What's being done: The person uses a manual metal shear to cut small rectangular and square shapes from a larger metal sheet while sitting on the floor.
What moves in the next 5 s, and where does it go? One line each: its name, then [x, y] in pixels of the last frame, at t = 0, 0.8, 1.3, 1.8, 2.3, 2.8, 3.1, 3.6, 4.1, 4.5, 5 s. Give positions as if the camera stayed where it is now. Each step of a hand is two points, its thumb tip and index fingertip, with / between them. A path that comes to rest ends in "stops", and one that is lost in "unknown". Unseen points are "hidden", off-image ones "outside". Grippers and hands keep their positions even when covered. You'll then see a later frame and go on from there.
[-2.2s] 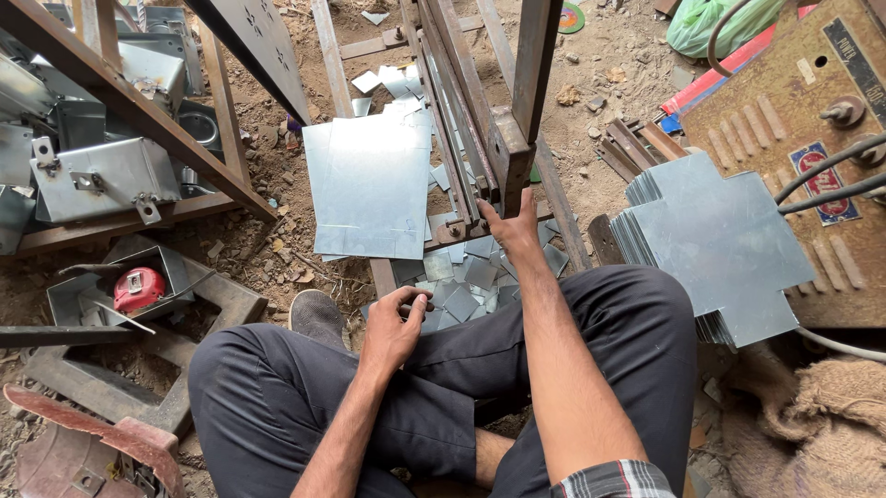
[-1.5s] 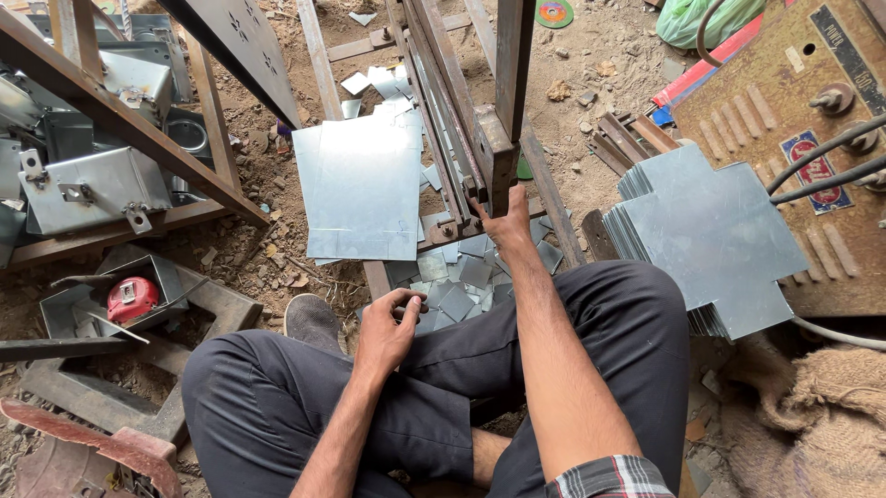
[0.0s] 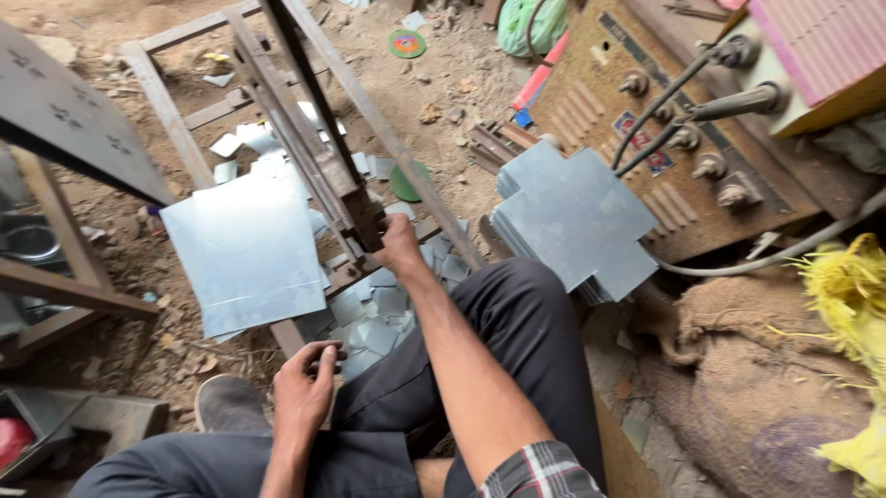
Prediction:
small dark hex key: hidden hidden hidden hidden [509, 236] [405, 257] [396, 250] [386, 241] [383, 243] [387, 244] [387, 254]
right hand: [365, 241]/[373, 236] [484, 245]/[490, 246] [748, 87]/[753, 83] [772, 63]/[767, 57] [470, 236]/[472, 230] [392, 270]/[403, 263] [374, 241]/[385, 234] [382, 246]/[387, 235] [382, 254]/[380, 244] [384, 255]/[387, 245] [383, 265]/[386, 240]

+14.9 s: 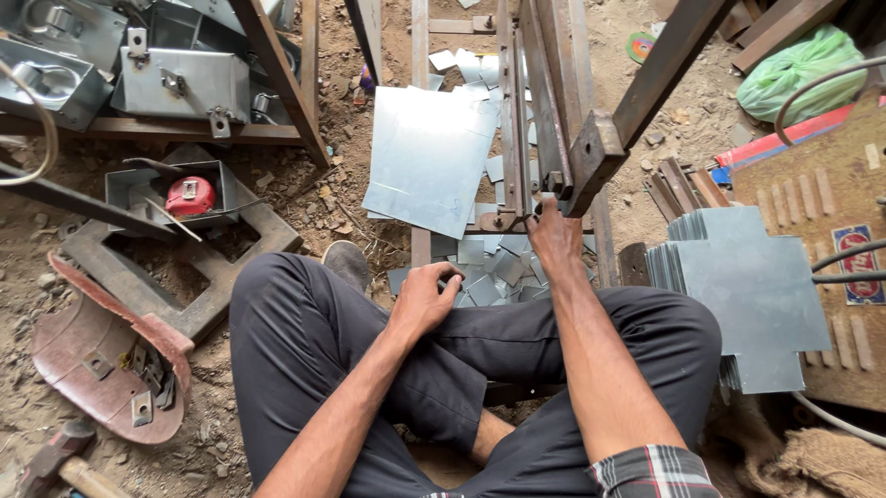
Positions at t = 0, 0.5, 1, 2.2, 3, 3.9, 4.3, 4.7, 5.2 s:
right hand: [530, 220]/[546, 204] [531, 219]/[549, 211] [531, 221]/[544, 209] [528, 222]/[542, 213] [536, 222]/[544, 224] [538, 222]/[544, 223] [552, 226]/[558, 220] [536, 230]/[544, 235] [538, 227]/[546, 222]

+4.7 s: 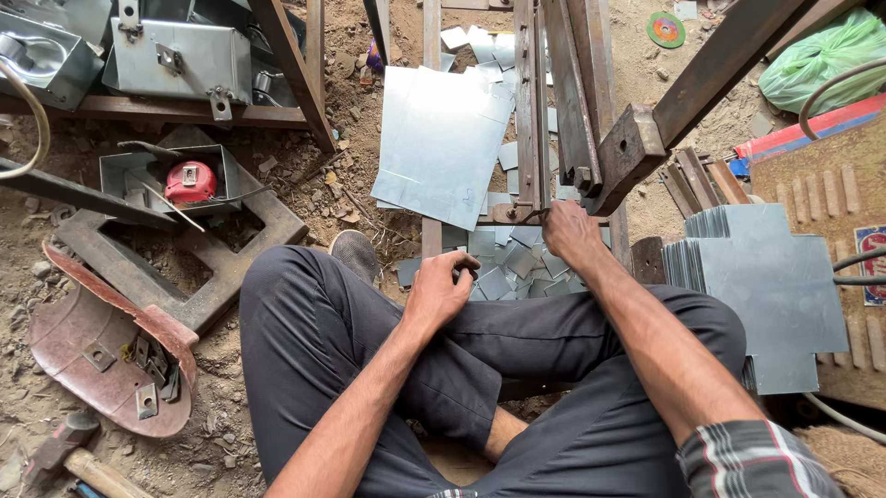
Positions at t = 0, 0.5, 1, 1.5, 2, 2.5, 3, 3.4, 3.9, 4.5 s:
right hand: [552, 219]/[560, 224] [555, 217]/[564, 212] [556, 220]/[564, 217] [556, 222]/[562, 213] [556, 218]/[563, 222] [560, 220]/[561, 201] [550, 219]/[561, 220] stops

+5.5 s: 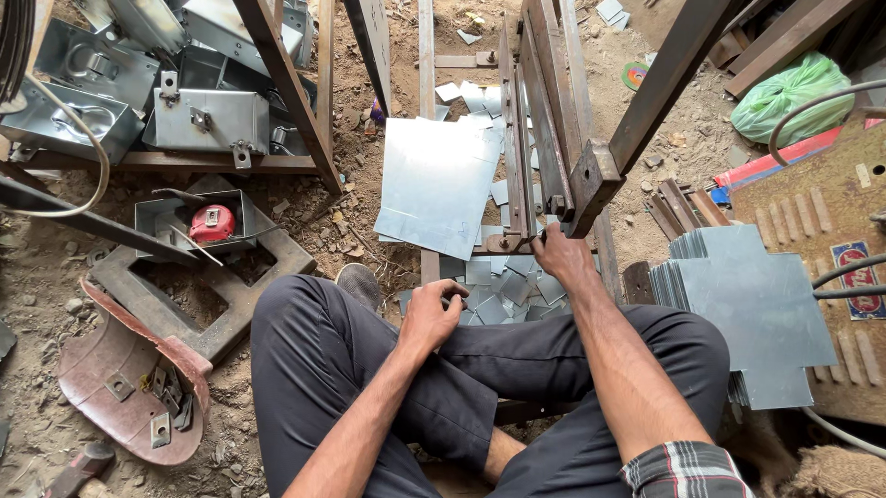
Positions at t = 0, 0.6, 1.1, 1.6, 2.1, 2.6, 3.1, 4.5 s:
right hand: [534, 239]/[553, 236] [545, 241]/[548, 225] [538, 246]/[548, 224] [538, 244]/[547, 230] [542, 245]/[549, 226] [552, 232]/[547, 224] [540, 236]/[553, 246] [540, 242]/[553, 243]

